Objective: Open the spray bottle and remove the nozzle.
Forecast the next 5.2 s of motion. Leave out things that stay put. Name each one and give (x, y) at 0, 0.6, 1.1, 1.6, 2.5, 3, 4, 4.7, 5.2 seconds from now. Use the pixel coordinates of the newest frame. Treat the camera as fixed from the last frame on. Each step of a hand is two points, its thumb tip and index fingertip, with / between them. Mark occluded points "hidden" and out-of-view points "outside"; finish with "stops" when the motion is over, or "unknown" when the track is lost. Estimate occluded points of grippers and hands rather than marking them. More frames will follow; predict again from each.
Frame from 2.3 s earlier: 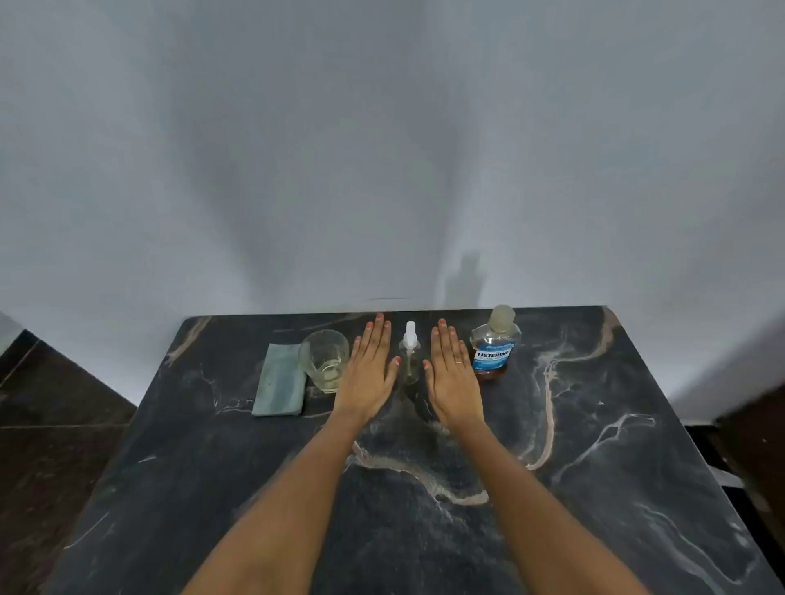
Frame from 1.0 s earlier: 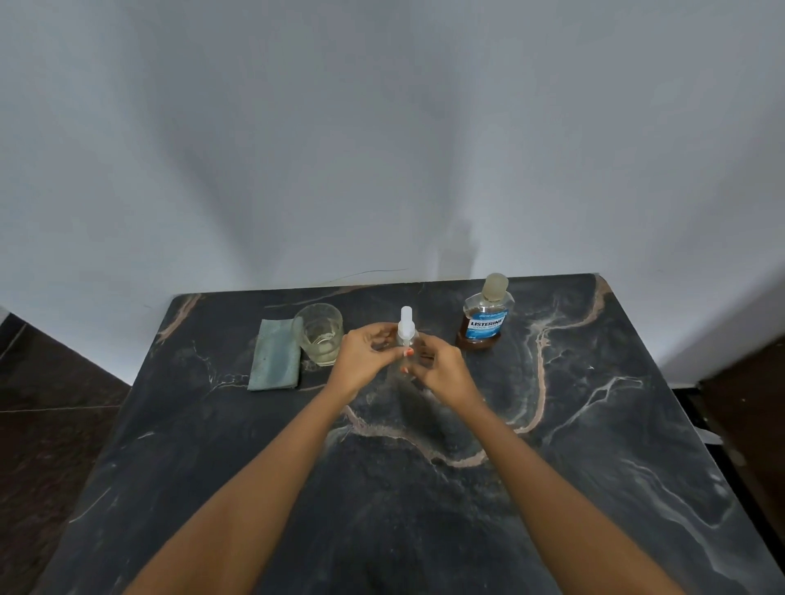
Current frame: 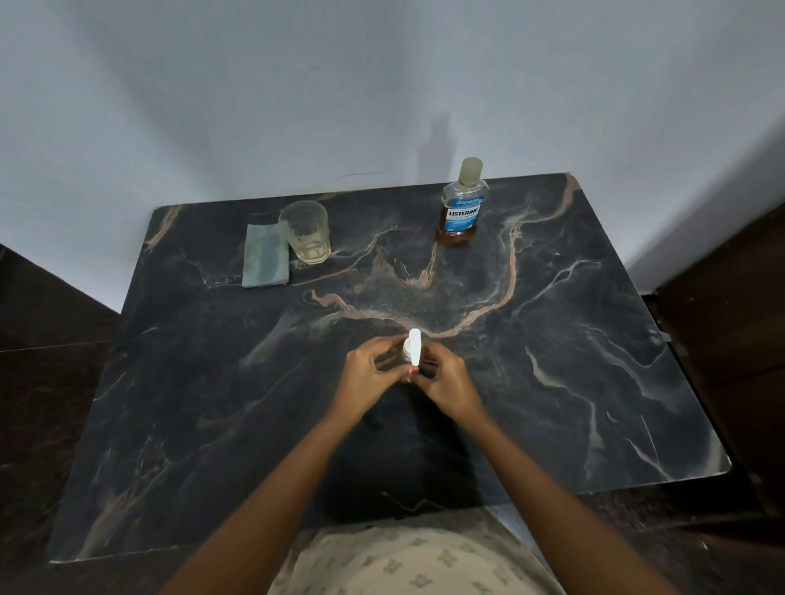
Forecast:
white pump nozzle with tube: (412, 348) (408, 352) (409, 352) (413, 347) (405, 345) (406, 349) (407, 343) (436, 316) (510, 350)
right hand: (403, 378)/(409, 348) (427, 373)/(425, 337) (404, 360)/(407, 342) (406, 360)/(402, 337) (396, 361)/(403, 329) (401, 363)/(402, 333) (400, 360)/(406, 331) (426, 324)/(431, 302) (510, 343)/(532, 325)

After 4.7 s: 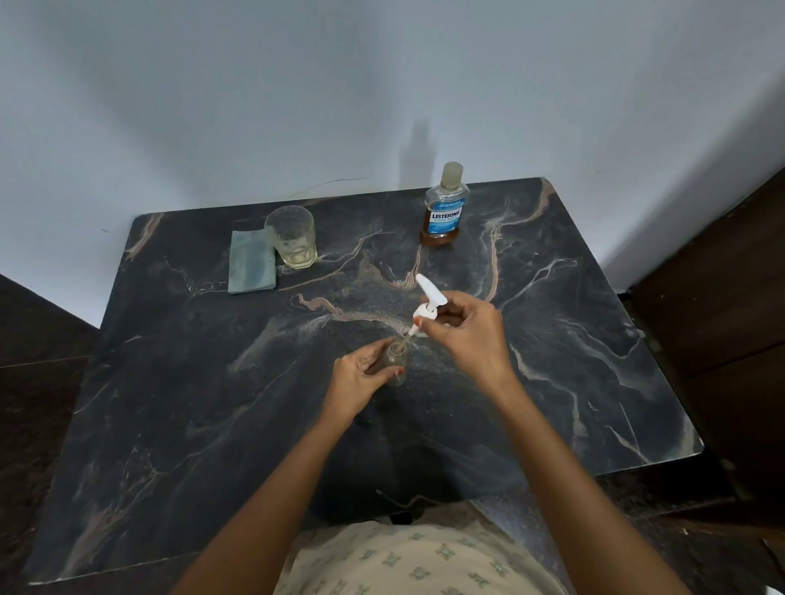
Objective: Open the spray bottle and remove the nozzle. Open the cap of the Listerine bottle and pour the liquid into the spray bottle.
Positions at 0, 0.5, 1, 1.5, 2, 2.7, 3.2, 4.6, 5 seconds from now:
white pump nozzle with tube: (424, 312) (497, 343) (496, 421) stops
Listerine bottle: (444, 213) (444, 213) (444, 213) (444, 213) (444, 213) (444, 213) (446, 208) (489, 339) (488, 353)
translucent Listerine cap: (451, 175) (451, 175) (451, 175) (451, 175) (451, 175) (451, 175) (452, 173) (506, 304) (506, 323)
left hand: (400, 375)/(391, 341) (400, 374)/(394, 339) (399, 377)/(394, 338) (402, 379)/(393, 332) (382, 380)/(370, 334) (405, 288)/(393, 256) (436, 220)/(422, 190) (484, 338)/(475, 311) (482, 355)/(476, 329)
right hand: (416, 320)/(420, 298) (496, 337)/(515, 318) (501, 415)/(513, 409) (502, 412)/(518, 410) (510, 400)/(524, 401) (443, 285)/(456, 267) (449, 218)/(468, 184) (496, 343)/(506, 302) (495, 357)/(504, 319)

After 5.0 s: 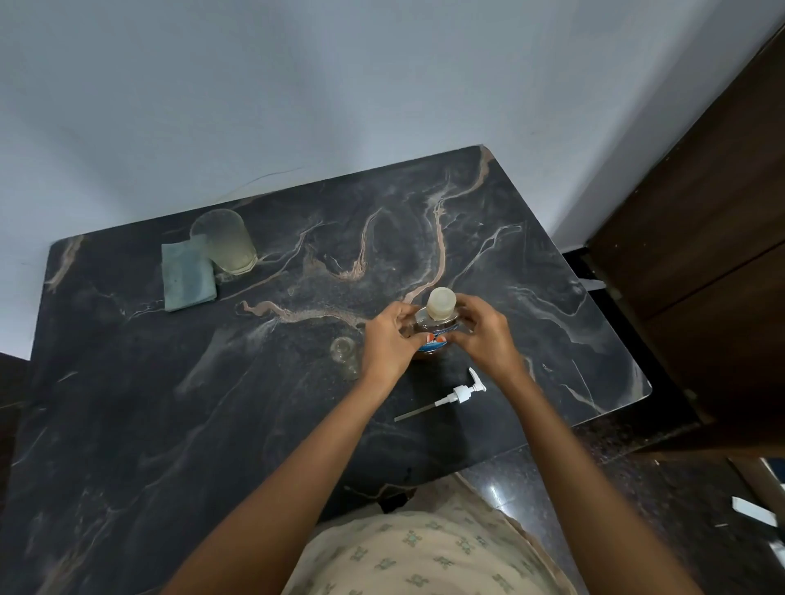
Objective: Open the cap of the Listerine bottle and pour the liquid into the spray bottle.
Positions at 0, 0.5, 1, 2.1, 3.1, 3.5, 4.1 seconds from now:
translucent Listerine cap: (442, 303) (440, 303) (440, 300) (440, 300) (448, 301) (481, 287) (526, 340)
right hand: (443, 337)/(447, 297) (439, 331)/(441, 291) (428, 307)/(430, 285) (426, 313)/(423, 284) (448, 308)/(432, 287) (478, 283)/(466, 264) (517, 339)/(510, 330)

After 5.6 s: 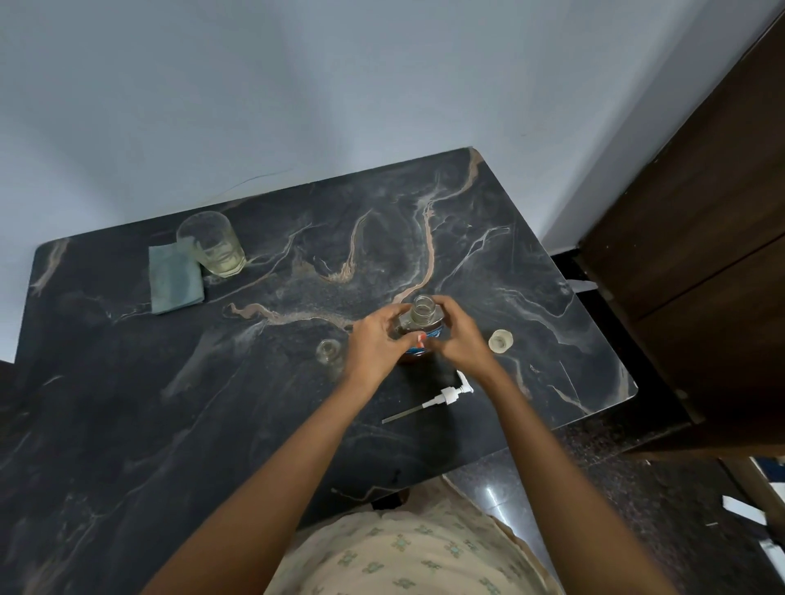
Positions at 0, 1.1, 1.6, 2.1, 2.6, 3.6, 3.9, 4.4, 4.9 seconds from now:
small clear spray bottle: (330, 356) (329, 357) (338, 348) (348, 324) (347, 311) stops
Listerine bottle: (422, 329) (419, 331) (414, 328) (421, 283) (420, 246) (420, 221) (419, 218) (422, 212) (425, 207)
left hand: (421, 336)/(409, 306) (343, 372)/(334, 334) (349, 356)/(334, 320) (369, 334)/(354, 289) (369, 323)/(349, 278) stops
right hand: (412, 342)/(419, 304) (417, 347)/(422, 308) (408, 345)/(417, 305) (411, 298)/(411, 261) (417, 258)/(405, 226) (415, 230)/(394, 213) (413, 223)/(394, 209) (410, 220)/(396, 204) (415, 210)/(397, 201)

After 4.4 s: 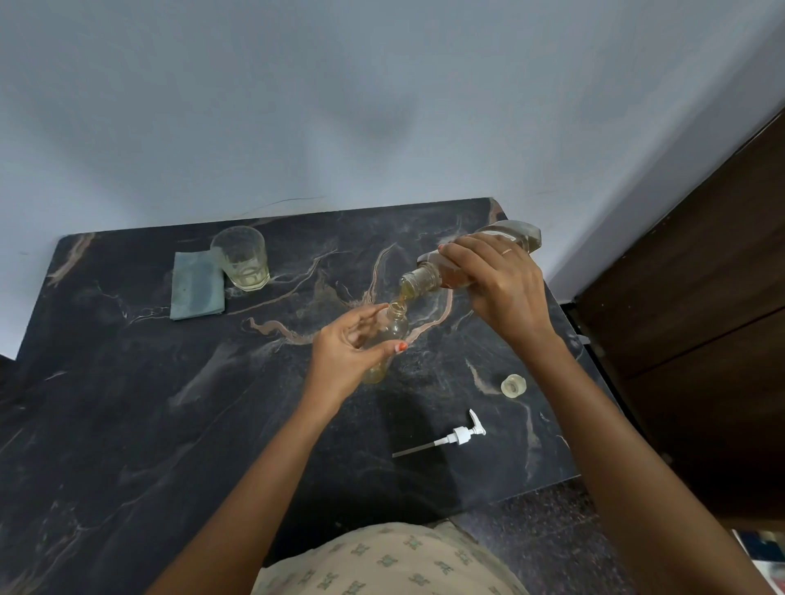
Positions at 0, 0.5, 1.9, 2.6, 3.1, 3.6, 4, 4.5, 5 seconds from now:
Listerine bottle: (471, 256) (478, 251) (481, 250) (480, 248) (481, 248) (484, 248) (481, 248) (478, 251) (471, 284)
right hand: (459, 262)/(447, 246) (467, 254)/(450, 243) (469, 239)/(451, 237) (472, 243)/(453, 235) (473, 245)/(454, 236) (478, 244)/(455, 236) (471, 247)/(454, 237) (473, 246)/(453, 239) (465, 274)/(444, 260)

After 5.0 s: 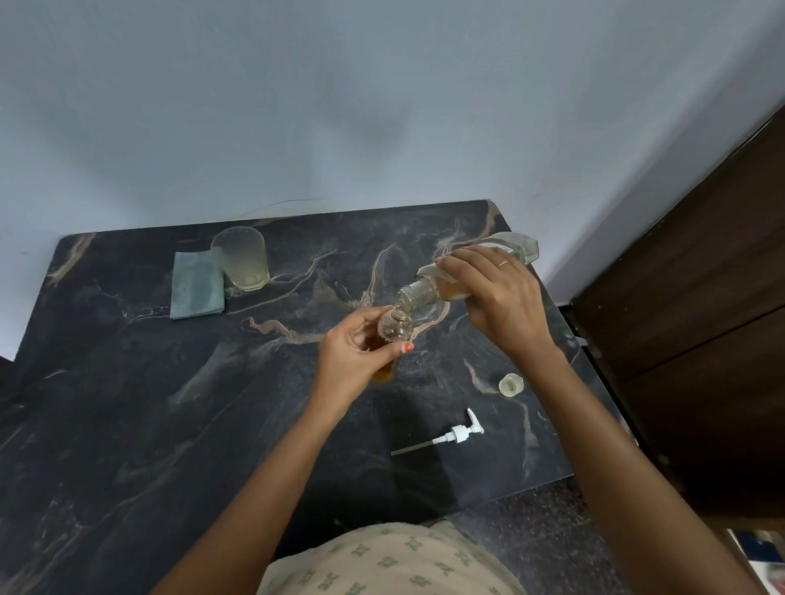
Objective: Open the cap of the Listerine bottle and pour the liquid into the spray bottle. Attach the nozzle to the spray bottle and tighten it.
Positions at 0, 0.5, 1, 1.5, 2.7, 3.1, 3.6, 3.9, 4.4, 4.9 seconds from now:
small clear spray bottle: (390, 341) (397, 357) (379, 379) (375, 387) (372, 390) stops
white pump nozzle with tube: (449, 436) (449, 436) (449, 436) (449, 436) (451, 436) (452, 437) (440, 352) (409, 347) (374, 374) (372, 372)
Listerine bottle: (469, 270) (473, 326) (491, 374) (488, 367) (476, 370) stops
left hand: (409, 349)/(396, 310) (418, 368)/(403, 325) (390, 392)/(382, 355) (383, 405)/(378, 369) (382, 407)/(377, 374) (380, 408)/(377, 375) (383, 408)/(377, 375) (383, 408)/(376, 373) (382, 407)/(378, 376) (379, 405)/(376, 370)
right hand: (463, 272)/(443, 258) (459, 318)/(454, 290) (457, 375)/(473, 338) (466, 383)/(474, 344) (454, 415)/(471, 424) (453, 421)/(470, 422) (437, 340)/(460, 323) (398, 346)/(415, 318) (377, 383)/(374, 356) (364, 382)/(375, 361)

